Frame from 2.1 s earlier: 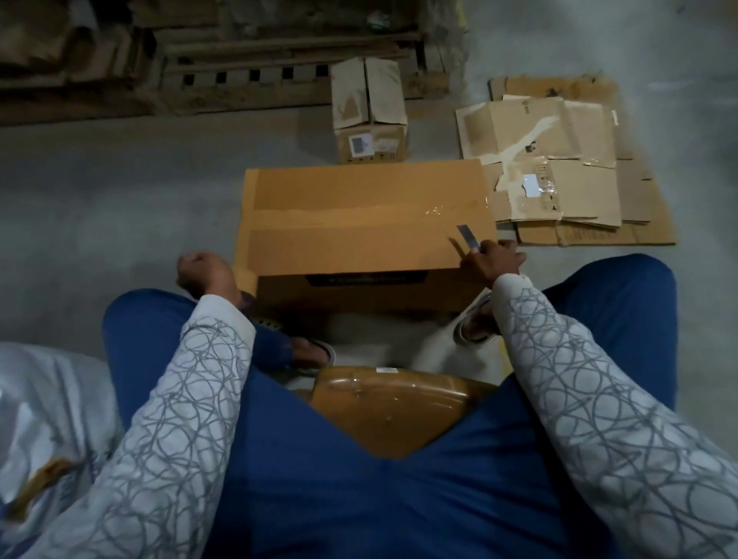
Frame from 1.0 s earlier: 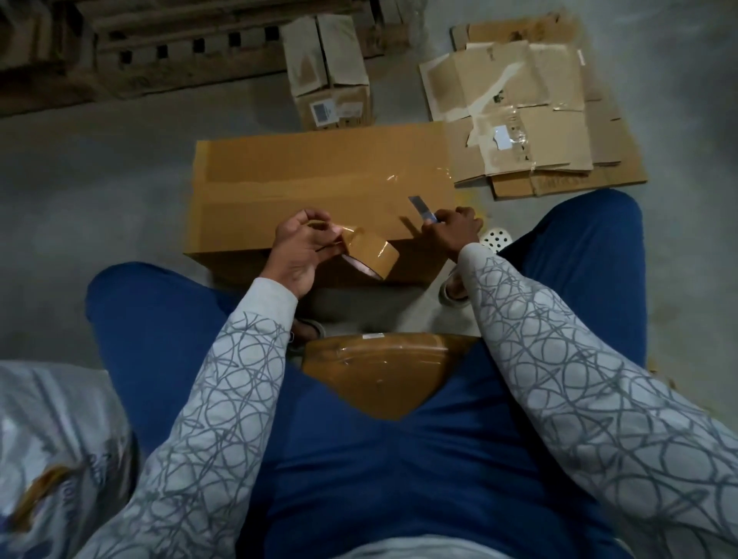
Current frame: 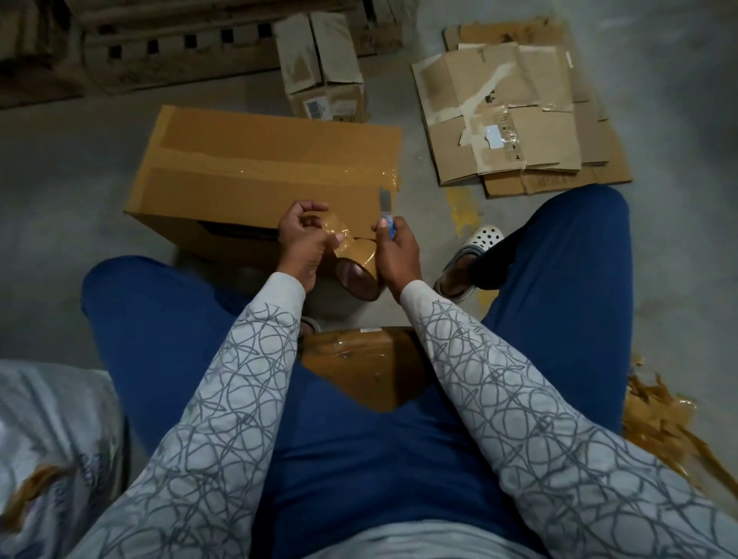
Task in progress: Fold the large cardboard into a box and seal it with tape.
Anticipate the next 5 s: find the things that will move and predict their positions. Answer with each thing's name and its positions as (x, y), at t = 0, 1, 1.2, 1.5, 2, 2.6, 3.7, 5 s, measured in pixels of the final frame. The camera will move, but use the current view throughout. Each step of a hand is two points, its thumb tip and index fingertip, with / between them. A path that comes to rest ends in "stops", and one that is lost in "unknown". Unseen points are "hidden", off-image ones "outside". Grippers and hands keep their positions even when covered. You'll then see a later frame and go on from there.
roll of brown packing tape: (360, 271) (381, 264) (375, 262) (376, 260) (371, 256) (391, 191) (404, 192) (399, 214)
blue-handled utility knife: (387, 217) (400, 207) (400, 210) (402, 218) (396, 231) (424, 186) hidden hidden
left hand: (340, 242)/(327, 210) (363, 237)/(359, 234) (355, 229)/(354, 231) (354, 224)/(356, 226) (357, 228)/(354, 222) (406, 142)/(406, 136) (407, 129)/(404, 123) (403, 126)/(398, 124)
right hand: (384, 220)/(374, 228) (399, 216)/(393, 227) (398, 218)/(391, 231) (402, 219)/(391, 238) (389, 241)/(380, 231) (406, 176)/(405, 189) (406, 153)/(399, 184) (406, 164)/(399, 197)

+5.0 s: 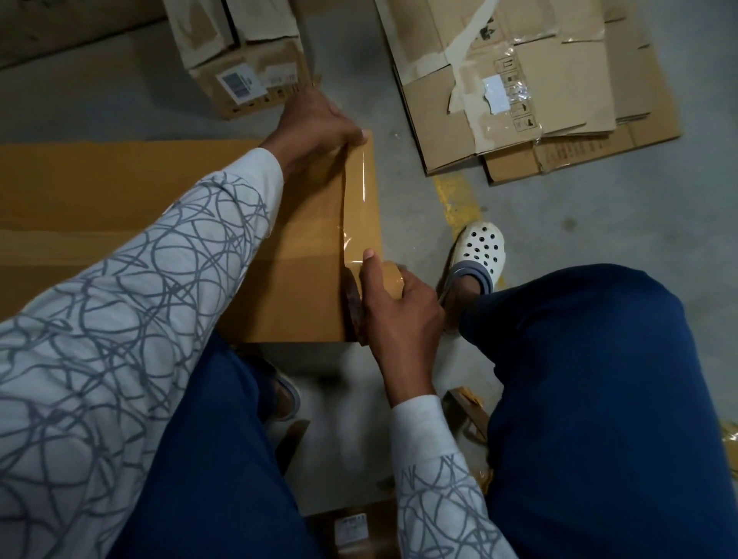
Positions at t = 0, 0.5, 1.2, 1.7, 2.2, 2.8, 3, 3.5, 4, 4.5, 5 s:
roll of brown packing tape: (371, 294) (369, 290) (371, 350) (376, 336) (373, 306) (373, 307) (377, 304) (371, 313) (367, 402) (360, 398) (361, 388)
left hand: (362, 132)/(354, 126) (364, 135)/(351, 123) (363, 138)/(350, 135) (359, 127)/(353, 121) (360, 131)/(348, 118) (344, 127)/(342, 122) (355, 125)/(361, 123) (354, 130)/(341, 164) (354, 128)/(343, 161) (352, 129)/(345, 158) (368, 177)/(362, 131)
right hand: (371, 247)/(368, 282) (360, 249)/(365, 291) (360, 293)/(378, 336) (363, 285)/(372, 332) (361, 270)/(366, 302) (361, 271)/(363, 302) (365, 270)/(367, 303) (363, 270)/(367, 307) (360, 345)/(368, 385) (360, 345)/(363, 382) (359, 340)/(365, 374)

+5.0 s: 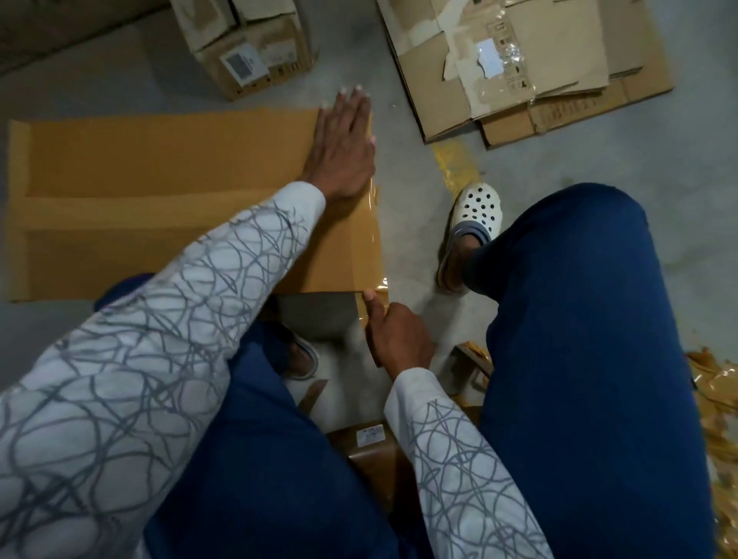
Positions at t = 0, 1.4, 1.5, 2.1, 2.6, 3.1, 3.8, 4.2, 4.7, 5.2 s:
roll of brown packing tape: (374, 328) (375, 360) (376, 369) (372, 321) (374, 320) (380, 330) (383, 330) (385, 335) (386, 340) (384, 345)
blue-handled utility knife: hidden hidden hidden (412, 299) (420, 285) (411, 306) (380, 309) (381, 312) (397, 300) (409, 320)
left hand: (370, 137)/(362, 96) (379, 309)/(351, 245) (380, 318)/(345, 260) (377, 327)/(366, 318) (375, 324)/(358, 320) (376, 329)/(360, 321) (375, 324)/(359, 321) (363, 319)/(366, 308) (361, 320)/(362, 313) (363, 326)/(360, 318)
right hand: (369, 284)/(376, 319) (372, 342)/(385, 344) (381, 335)/(392, 343) (422, 320)/(398, 315) (428, 300)/(419, 292) (424, 308)/(429, 296) (403, 310)/(389, 301) (400, 311)/(388, 305) (416, 306)/(416, 298) (429, 322)/(424, 308)

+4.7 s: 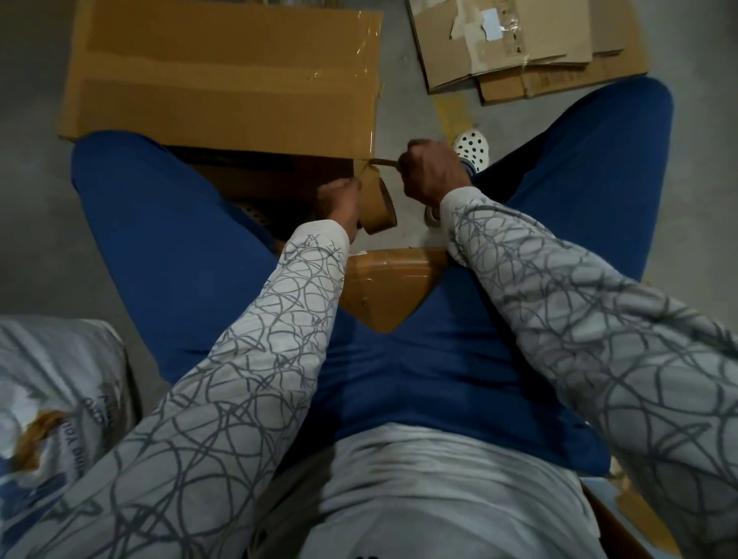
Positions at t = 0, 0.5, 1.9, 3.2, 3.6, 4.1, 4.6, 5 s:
roll of brown packing tape: (376, 207) (375, 207) (362, 228) (366, 210) (380, 187) (377, 188) stops
blue-handled utility knife: (389, 163) (396, 187) (362, 125) (384, 158) (399, 135) (398, 117) (374, 136) (370, 141)
left hand: (357, 183)/(358, 182) (358, 185)/(356, 183) (344, 201)/(342, 203) (354, 186)/(358, 185) (365, 159)/(362, 156) (356, 160)/(352, 148) (362, 155)/(359, 146) (358, 152)/(353, 147)
right hand: (403, 167)/(404, 165) (413, 186)/(410, 179) (352, 165)/(369, 144) (360, 177)/(375, 182) (366, 161)/(390, 157) (369, 114)/(385, 140) (388, 144)/(381, 136) (382, 142)/(378, 139)

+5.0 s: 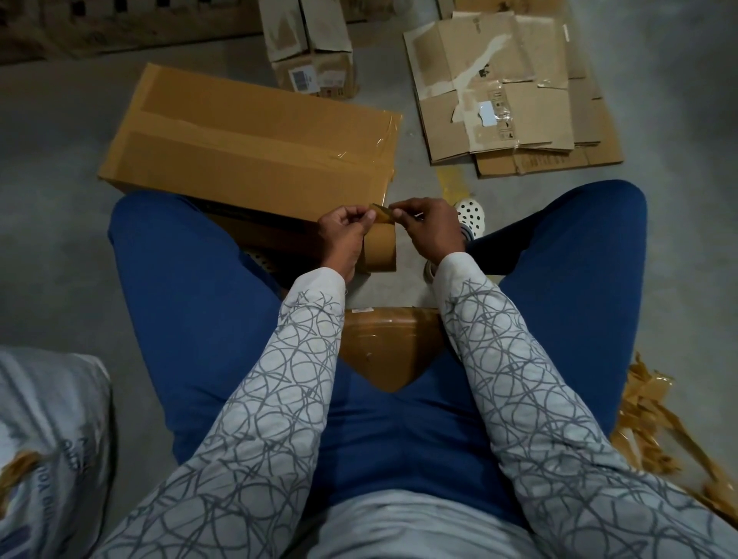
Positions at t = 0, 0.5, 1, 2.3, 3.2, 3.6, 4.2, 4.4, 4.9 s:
large brown cardboard box: (254, 153) (254, 153) (254, 153) (249, 143) (269, 108) (261, 112) (263, 104) (261, 100) (264, 110)
roll of brown packing tape: (378, 246) (379, 247) (415, 221) (367, 242) stops
blue-handled utility knife: (385, 212) hidden hidden hidden (373, 231) stops
left hand: (372, 217)/(367, 213) (379, 221)/(372, 215) (376, 209)/(362, 206) (322, 185)/(326, 182) (212, 110)/(145, 97) (207, 112)/(150, 108) (245, 115)/(223, 92) (265, 117)/(247, 91) (184, 97)/(126, 114)
right hand: (394, 211)/(390, 208) (393, 212)/(393, 211) (441, 202)/(439, 202) (349, 190)/(376, 168) (358, 112)/(380, 76) (335, 110)/(372, 73) (321, 102)/(349, 77) (320, 100)/(348, 76) (346, 85)/(392, 66)

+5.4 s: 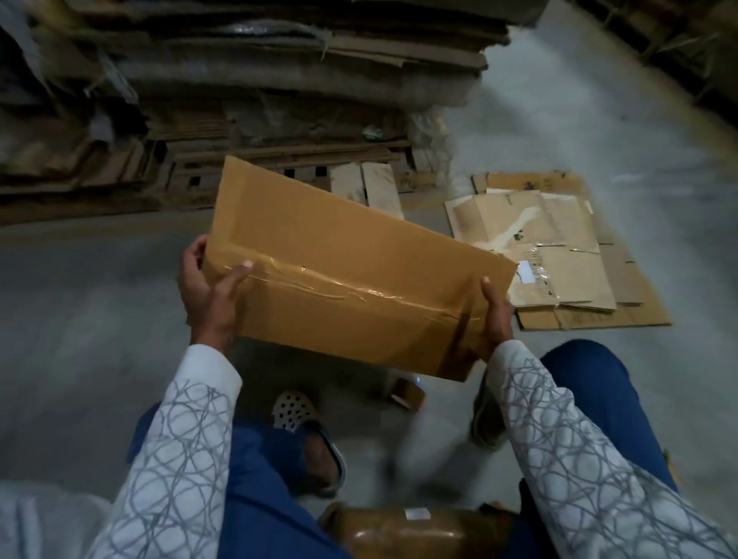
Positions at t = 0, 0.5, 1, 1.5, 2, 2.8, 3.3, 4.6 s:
large brown cardboard box: (352, 277) (354, 188) (373, 233) (376, 256) (389, 298) (284, 334) (279, 334) (272, 336)
left hand: (249, 261)/(209, 237) (352, 131)/(302, 58) (382, 253)/(368, 223) (370, 300)/(310, 259) (358, 311)/(318, 300) (288, 444)/(270, 415) (291, 424)/(249, 397) (239, 441)/(238, 440)
right hand: (479, 277)/(491, 296) (457, 286)/(445, 310) (444, 238)/(452, 230) (435, 282)/(457, 277) (455, 306)/(464, 302) (382, 353)/(369, 364) (352, 384)/(366, 352) (358, 369)/(371, 366)

